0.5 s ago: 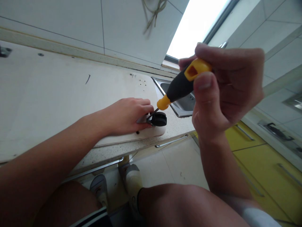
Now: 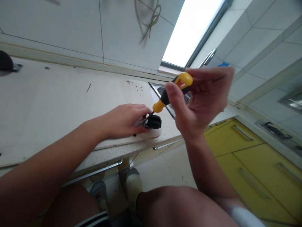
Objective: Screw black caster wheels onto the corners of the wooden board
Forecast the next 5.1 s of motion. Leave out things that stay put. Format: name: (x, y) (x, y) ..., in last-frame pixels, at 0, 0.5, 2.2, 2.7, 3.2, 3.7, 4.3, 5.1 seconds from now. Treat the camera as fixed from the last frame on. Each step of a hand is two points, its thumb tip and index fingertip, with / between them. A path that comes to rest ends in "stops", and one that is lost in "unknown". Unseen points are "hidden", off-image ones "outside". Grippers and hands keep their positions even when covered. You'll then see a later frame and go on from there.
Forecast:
yellow and black screwdriver: (169, 93) (220, 130) (179, 109) (163, 87) (161, 89) stops
black caster wheel: hidden hidden outside (135, 78) (136, 81) stops
left hand: (147, 129)/(150, 120) (152, 127)/(153, 120) outside (136, 81)/(136, 71) (136, 84)/(138, 75) (137, 84)/(142, 77) stops
right hand: (169, 84)/(186, 75) (301, 110)/(254, 120) (191, 114)/(184, 108) (170, 86)/(165, 91) (169, 88)/(165, 93) (170, 88)/(166, 93) (172, 88)/(168, 94) (173, 89)/(169, 94)

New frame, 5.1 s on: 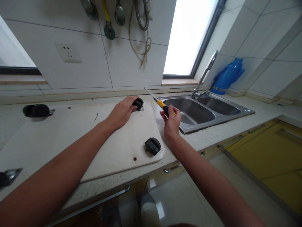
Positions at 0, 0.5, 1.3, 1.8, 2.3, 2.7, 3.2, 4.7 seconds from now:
yellow and black screwdriver: (163, 106) (168, 109) (161, 112) stops
left hand: (136, 106)/(140, 98) (136, 106)/(140, 98) (137, 106)/(139, 97) outside outside outside unknown
right hand: (171, 104)/(171, 108) (178, 104)/(179, 110) (167, 105)/(167, 111) stops

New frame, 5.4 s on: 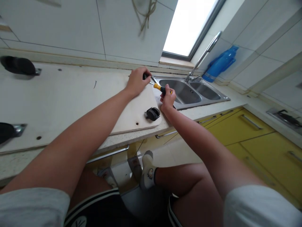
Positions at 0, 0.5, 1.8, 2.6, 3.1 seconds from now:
yellow and black screwdriver: (159, 88) (163, 86) (170, 44) (167, 47) (164, 51)
black caster wheel: (145, 76) (144, 76) (134, 75) stops
left hand: (149, 79)/(152, 77) (149, 78)/(152, 77) (143, 69)/(141, 69) stops
right hand: (168, 83)/(166, 89) (171, 84)/(170, 88) (194, 19)/(177, 33) (184, 26)/(171, 34) (181, 29)/(169, 38)

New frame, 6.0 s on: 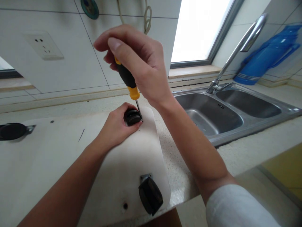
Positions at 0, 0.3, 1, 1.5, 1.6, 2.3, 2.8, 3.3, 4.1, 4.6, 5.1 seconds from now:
yellow and black screwdriver: (127, 77) (130, 77) (135, 76) (136, 83) (134, 84) (138, 82) (140, 77) (138, 78) (135, 78) (136, 76) (139, 75)

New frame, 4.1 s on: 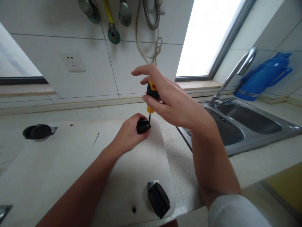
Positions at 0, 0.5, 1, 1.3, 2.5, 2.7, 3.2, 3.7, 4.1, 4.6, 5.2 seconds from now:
yellow and black screwdriver: (152, 96) (152, 95) (155, 94) (154, 97) (155, 96) (153, 96) (153, 98) (152, 99) (168, 103) (156, 108) (152, 101)
right hand: (141, 95)/(134, 79) (141, 88)/(138, 79) (147, 91)/(142, 78) (147, 95)/(142, 82) (144, 95)/(140, 84) (143, 96)/(142, 84) (144, 93)/(144, 83) (139, 98)/(136, 85) (156, 91)/(169, 97) (145, 95)/(158, 96) (143, 107)/(150, 93)

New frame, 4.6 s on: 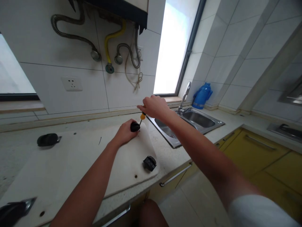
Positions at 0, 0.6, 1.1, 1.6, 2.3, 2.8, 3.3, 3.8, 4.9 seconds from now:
yellow and black screwdriver: (144, 113) (141, 110) (144, 112) (144, 111) (143, 110) (141, 111) (145, 102) (151, 122) (149, 125)
left hand: (138, 131)/(137, 125) (138, 131)/(137, 124) (139, 131)/(138, 125) (138, 132)/(137, 126) (138, 132)/(138, 125) (141, 129)/(137, 123) (140, 128)/(138, 122) (140, 127)/(139, 122) outside
right hand: (138, 106)/(144, 107) (137, 113)/(140, 106) (142, 115)/(146, 110) (142, 113)/(145, 108) (143, 117)/(140, 106) (138, 114)/(139, 107) (143, 98)/(144, 93) (153, 120)/(155, 122) (148, 121)/(151, 123)

